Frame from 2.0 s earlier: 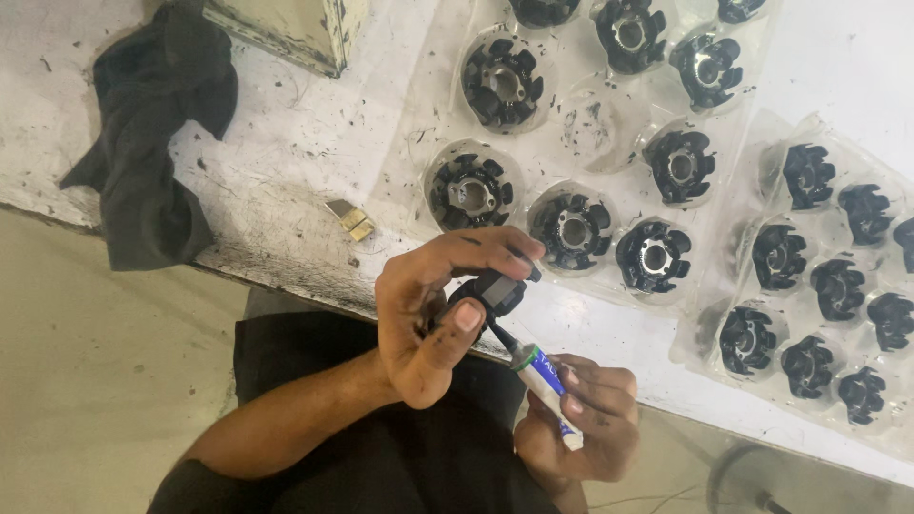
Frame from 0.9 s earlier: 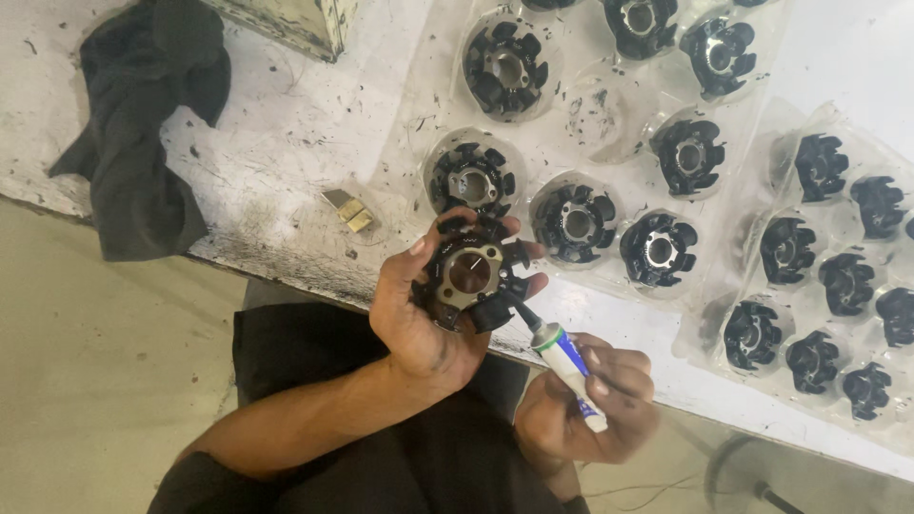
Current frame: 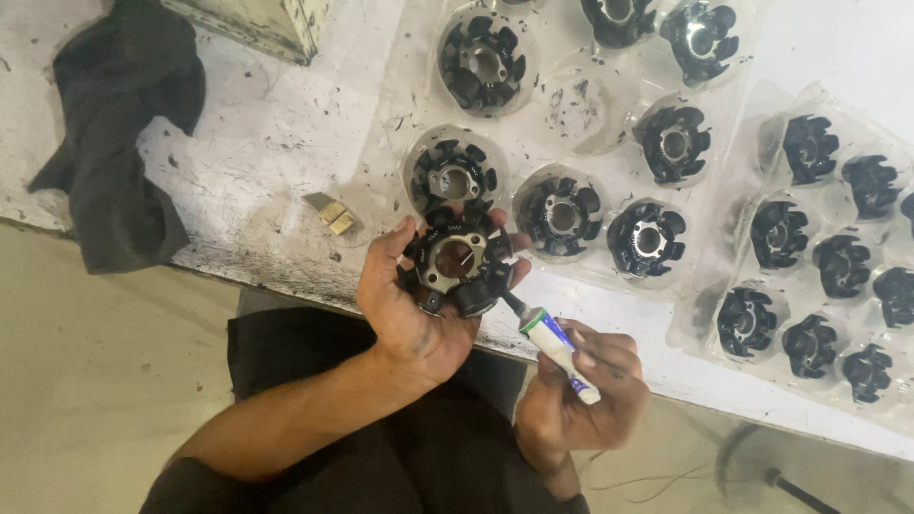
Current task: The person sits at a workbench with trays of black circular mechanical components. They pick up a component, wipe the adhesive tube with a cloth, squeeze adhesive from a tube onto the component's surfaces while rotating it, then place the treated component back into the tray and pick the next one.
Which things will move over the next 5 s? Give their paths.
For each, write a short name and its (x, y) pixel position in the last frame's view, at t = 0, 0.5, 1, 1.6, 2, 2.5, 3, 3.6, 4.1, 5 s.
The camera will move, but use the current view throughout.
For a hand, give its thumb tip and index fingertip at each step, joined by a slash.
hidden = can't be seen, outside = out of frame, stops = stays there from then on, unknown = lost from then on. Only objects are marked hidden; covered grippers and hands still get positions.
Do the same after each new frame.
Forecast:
white and blue adhesive tube: (554, 344) (607, 375) (670, 374) (644, 369) (569, 387) (540, 388) (541, 383) (557, 379) (554, 370) (664, 382)
black circular stator core: (456, 260) (586, 78) (583, 105) stops
black circular stator core: (561, 216) (561, 216) (578, 215) (548, 325) (482, 293) (482, 325) (479, 312) (460, 292) (465, 288) (558, 213)
left hand: (400, 217)/(464, 207) (604, 15)/(593, 20) (569, 247)/(541, 223) (506, 388)/(512, 261) (474, 312)/(496, 246) (451, 325)/(514, 293) (445, 293)/(510, 272) (405, 263)/(455, 229) (411, 257)/(466, 233) (572, 168)/(573, 157)
right hand: (548, 346)/(588, 361) (602, 386)/(641, 391) (676, 390)/(700, 388) (640, 389)/(669, 372) (564, 388)/(608, 395) (540, 379)/(569, 405) (536, 370)/(567, 401) (550, 373)/(588, 395) (550, 359)/(585, 385) (657, 389)/(688, 405)

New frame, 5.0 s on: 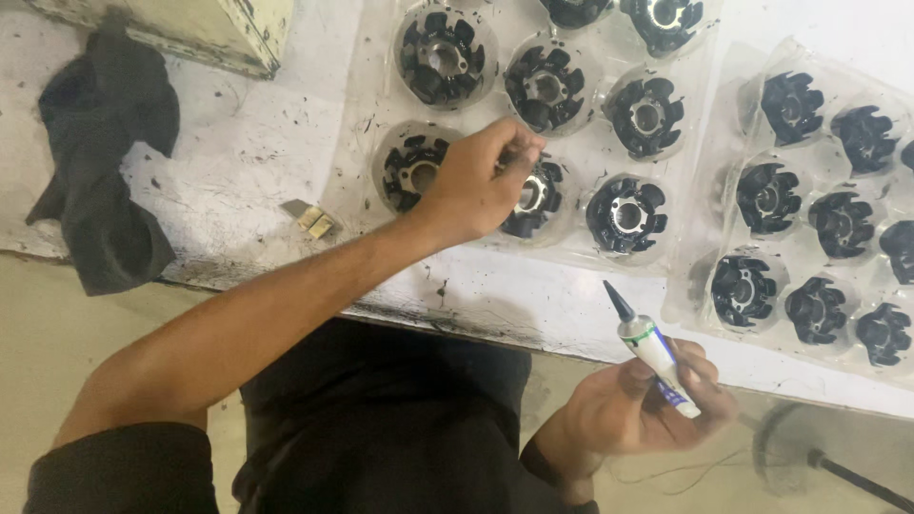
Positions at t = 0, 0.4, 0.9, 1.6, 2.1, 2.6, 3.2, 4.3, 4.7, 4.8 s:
white and blue adhesive tube: (654, 354) (725, 381) (719, 380) (553, 381) (539, 384) (538, 380) (558, 369) (554, 352) (668, 399) (665, 406)
black circular stator core: (627, 214) (635, 214) (636, 308) (466, 290) (464, 306) (466, 289) (445, 276) (461, 267) (611, 174) (625, 191)
left hand: (543, 150)/(544, 140) (603, 241)/(607, 220) (624, 364)/(618, 311) (461, 319)/(485, 257) (461, 344)/(489, 273) (449, 310)/(490, 261) (372, 261)/(431, 212) (402, 224)/(467, 208) (622, 107)/(638, 123) (654, 141)/(645, 154)
right hand: (647, 362)/(682, 376) (723, 393)/(760, 402) (723, 396)/(750, 388) (547, 384)/(587, 389) (537, 377)/(567, 399) (536, 367)/(567, 397) (543, 361)/(588, 382) (549, 349)/(591, 368) (667, 405)/(706, 426) (665, 407)/(697, 425)

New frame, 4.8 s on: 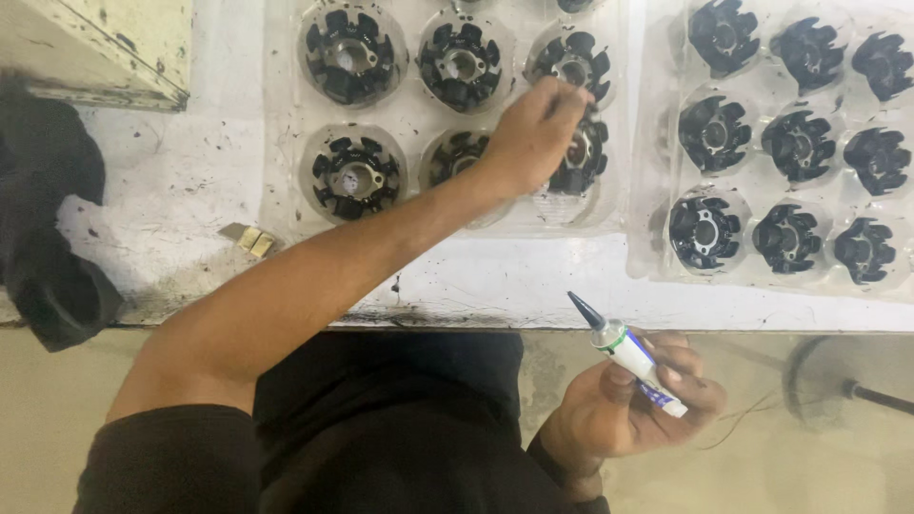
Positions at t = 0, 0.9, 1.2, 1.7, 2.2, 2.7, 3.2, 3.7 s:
white and blue adhesive tube: (633, 358) (656, 351) (607, 341) (521, 351) (500, 356) (500, 352) (500, 351) (506, 340)
black circular stator core: (574, 151) (570, 179) stops
black circular stator core: (573, 67) (578, 213) (476, 284) (369, 259) (374, 273) (378, 259) (372, 265) (393, 270)
left hand: (589, 95)/(586, 110) (560, 244)/(548, 238) (482, 356)/(458, 244) (336, 277)/(394, 217) (382, 307)/(416, 253) (372, 280)/(416, 237) (336, 264)/(389, 221) (340, 257)/(392, 217)
right hand: (630, 360)/(668, 372) (653, 356)/(693, 360) (589, 348)/(638, 345) (516, 357)/(558, 358) (498, 357)/(527, 366) (506, 347)/(528, 362) (492, 341)/(529, 359) (498, 332)/(539, 352)

